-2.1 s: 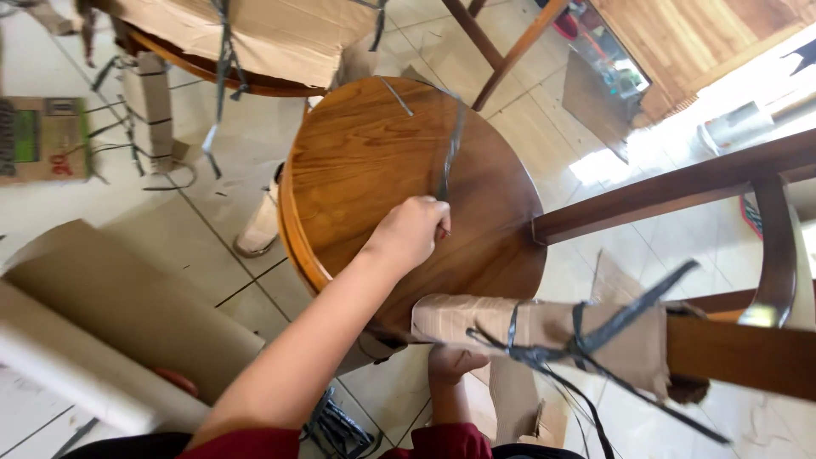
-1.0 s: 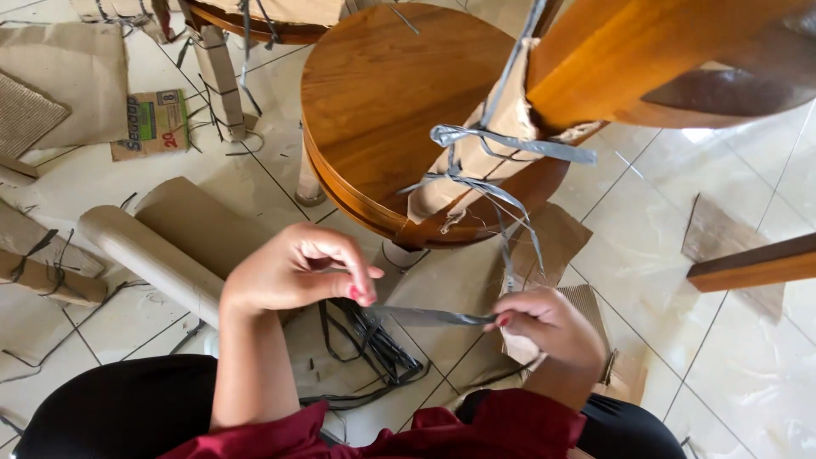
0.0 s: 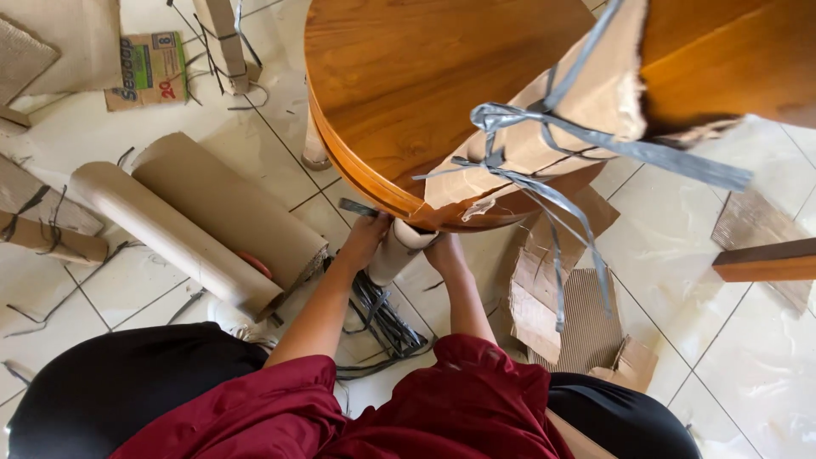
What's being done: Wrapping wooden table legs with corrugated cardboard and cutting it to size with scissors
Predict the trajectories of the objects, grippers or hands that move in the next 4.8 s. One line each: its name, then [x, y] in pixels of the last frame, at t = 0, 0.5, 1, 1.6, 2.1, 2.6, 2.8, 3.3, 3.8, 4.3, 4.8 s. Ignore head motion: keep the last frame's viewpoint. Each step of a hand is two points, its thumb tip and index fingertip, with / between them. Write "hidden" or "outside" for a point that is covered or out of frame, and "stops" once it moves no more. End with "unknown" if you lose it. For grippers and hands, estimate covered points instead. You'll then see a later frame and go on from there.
grey plastic raffia string: [370, 212] [367, 226] [414, 246] [440, 253] [444, 261] [434, 276] [433, 279] [430, 281] [429, 278] [434, 271] [437, 298]
left hand: [387, 214]/[392, 212] [349, 207]/[361, 213] [405, 280]/[389, 289] [433, 263]/[435, 250] [438, 265]/[444, 258] [439, 269]/[443, 264] [440, 273]/[440, 268] [443, 273]/[443, 268] [442, 271]/[444, 265] [440, 260]/[441, 254] [450, 272]/[453, 261]
right hand: [430, 231]/[428, 233] [428, 271]/[427, 276] [412, 251]/[410, 252] [442, 261]/[450, 252] [443, 263]/[454, 264] [443, 287]/[454, 278] [440, 281]/[451, 271] [439, 275]/[449, 279] [440, 269]/[450, 278] [453, 273]/[466, 281] [464, 269]/[476, 264]

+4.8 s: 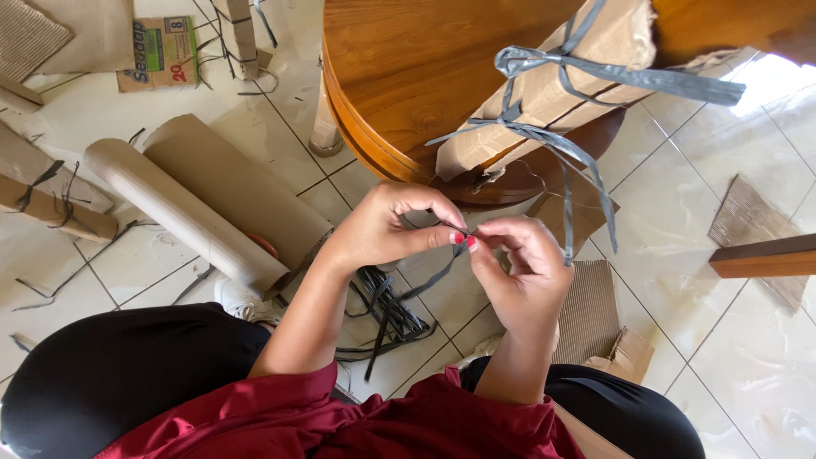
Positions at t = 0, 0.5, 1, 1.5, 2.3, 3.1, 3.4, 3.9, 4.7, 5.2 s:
grey plastic raffia string: [444, 265] [449, 255] [454, 230] [429, 233] [248, 199] [381, 215] [376, 228] [350, 243] [370, 244] [381, 230]
thin grey raffia strand: hidden hidden hidden [486, 235] [481, 242] [420, 251] [417, 260] [418, 243] [400, 260] [410, 248]
left hand: [456, 241]/[460, 230] [459, 234]/[463, 230] [443, 208]/[449, 204] [401, 222]/[405, 166] [184, 124]/[219, 145] [403, 210]/[392, 208] [384, 205]/[382, 211] [367, 250]/[359, 251] [386, 261]/[374, 256] [411, 242]/[378, 227]
right hand: [470, 239]/[482, 233] [468, 235]/[478, 231] [536, 248]/[513, 250] [521, 234]/[510, 255] [471, 251]/[484, 268] [435, 226]/[429, 233] [433, 230]/[429, 234] [424, 260]/[417, 258] [395, 254]/[400, 255] [404, 260]/[403, 257]

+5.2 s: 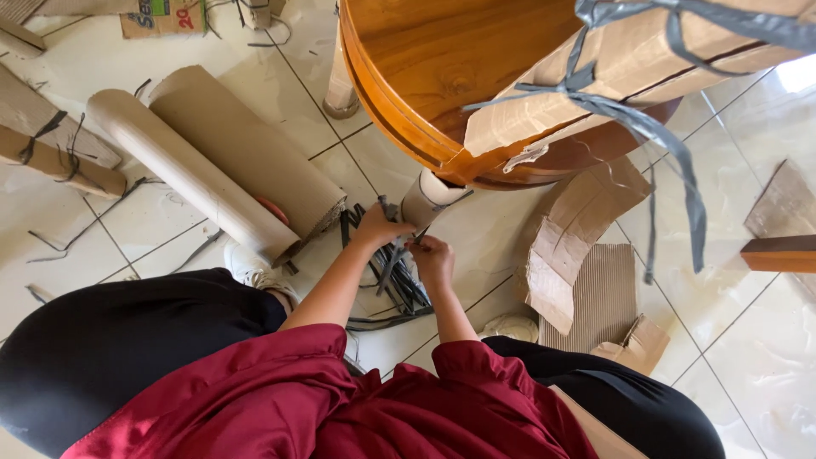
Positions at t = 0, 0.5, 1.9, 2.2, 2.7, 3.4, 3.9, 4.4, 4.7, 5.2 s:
grey plastic raffia string: [388, 213] [382, 214] [357, 198] [367, 204] [390, 216] [379, 211] hidden hidden hidden hidden
thin grey raffia strand: [418, 235] [415, 231] [415, 220] [423, 220] [417, 224] [410, 219] [406, 222] [416, 226] [417, 227] [416, 237]
left hand: [420, 228]/[385, 208] [405, 231]/[399, 230] [367, 194]/[373, 201] [381, 206]/[385, 218] [408, 223]/[400, 227] [388, 208]/[386, 218] [377, 170]/[349, 171] [416, 230]/[410, 225] stops
right hand: [411, 247]/[410, 244] [421, 232]/[428, 234] [450, 222]/[449, 223] [462, 213]/[462, 214] [429, 229]/[425, 225] [428, 223]/[429, 229] [427, 227]/[429, 232] [426, 230]/[428, 234] [422, 242]/[422, 248] [439, 249]/[442, 257]

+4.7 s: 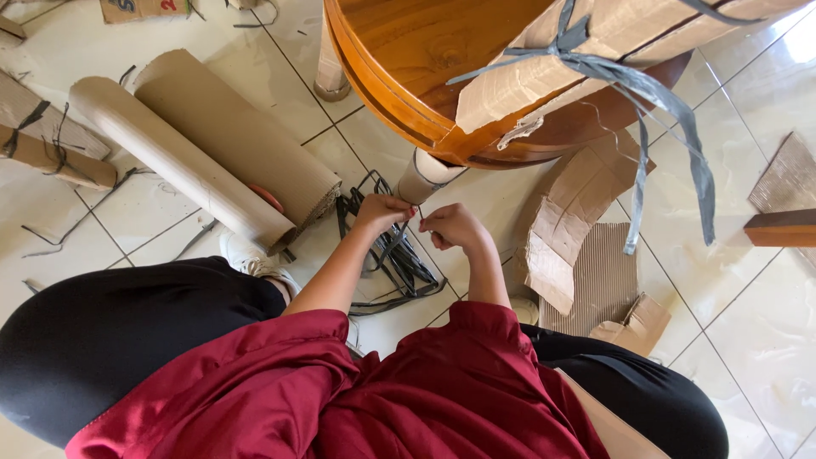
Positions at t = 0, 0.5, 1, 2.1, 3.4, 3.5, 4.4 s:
grey plastic raffia string: hidden hidden hidden hidden [386, 205] [387, 218] [427, 177]
thin grey raffia strand: [418, 210] [418, 221] [416, 209] [417, 206] [424, 190] stops
left hand: [415, 215]/[409, 208] [417, 216]/[409, 209] [416, 206]/[408, 205] [410, 212]/[412, 204] [382, 184]/[383, 190] [384, 178]/[384, 182] [402, 158]/[418, 127]
right hand: [423, 226]/[424, 232] [442, 233]/[445, 241] [415, 216]/[417, 215] [427, 211]/[428, 198] [415, 224]/[417, 213] [380, 227]/[384, 211] [481, 159]/[476, 158]

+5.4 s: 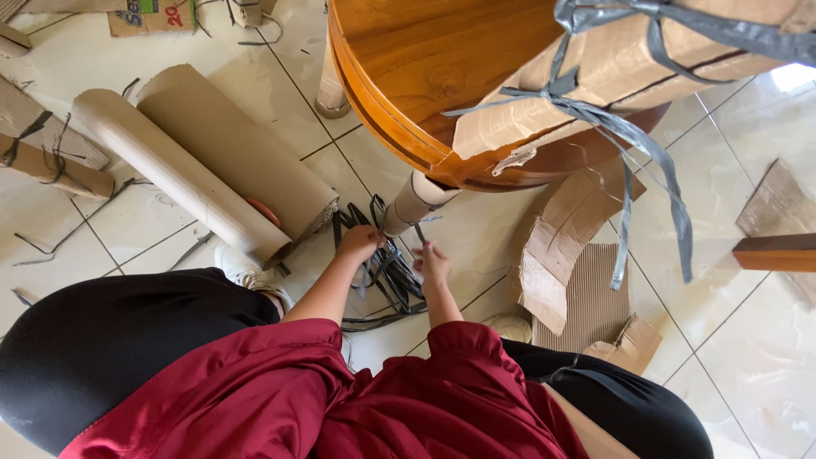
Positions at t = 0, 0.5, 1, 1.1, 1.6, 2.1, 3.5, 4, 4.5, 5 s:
grey plastic raffia string: [411, 219] [403, 232] [398, 244] [396, 246] [400, 247] [395, 244] [393, 232] [398, 244] [396, 243] [391, 251]
left hand: [378, 235]/[380, 242] [390, 245]/[384, 244] [399, 240]/[394, 242] [394, 240]/[390, 243] [384, 277]/[381, 277] [389, 246]/[384, 243] [388, 243]/[386, 237] [396, 247]/[393, 248] [390, 251]/[385, 248] [376, 244]/[378, 257]
right hand: [430, 241]/[427, 242] [410, 253]/[403, 248] [376, 276]/[377, 275] [378, 278]/[378, 281] [410, 267]/[407, 257] [374, 269]/[374, 267] [392, 236]/[395, 238] [398, 241]/[400, 245] [399, 239]/[395, 245] [397, 267]/[393, 270]

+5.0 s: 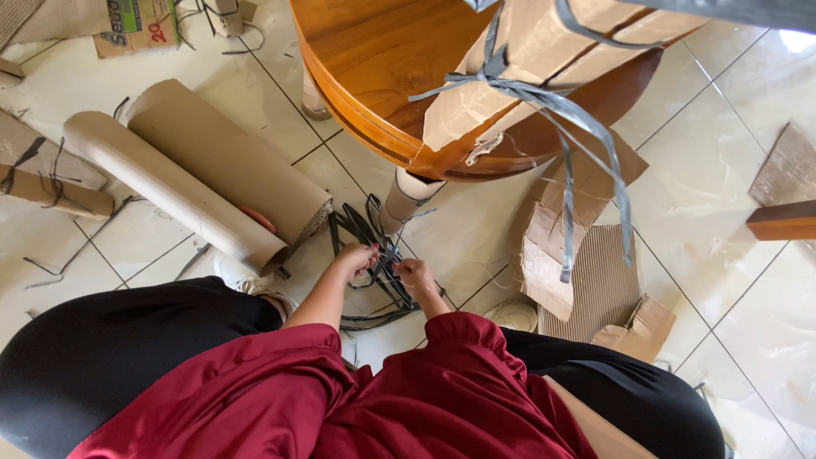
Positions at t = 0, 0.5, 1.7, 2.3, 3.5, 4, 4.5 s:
grey plastic raffia string: [391, 251] [394, 237] [389, 231] [398, 233] stops
left hand: [375, 245]/[378, 258] [353, 221]/[361, 224] [355, 221]/[354, 222] [397, 238]/[383, 239] [397, 242]/[394, 233] stops
right hand: [398, 267]/[395, 271] [417, 264]/[412, 260] [411, 244]/[410, 244] [411, 243]/[408, 250] [398, 228]/[398, 237] [400, 242]/[403, 239] [400, 233]/[401, 234]

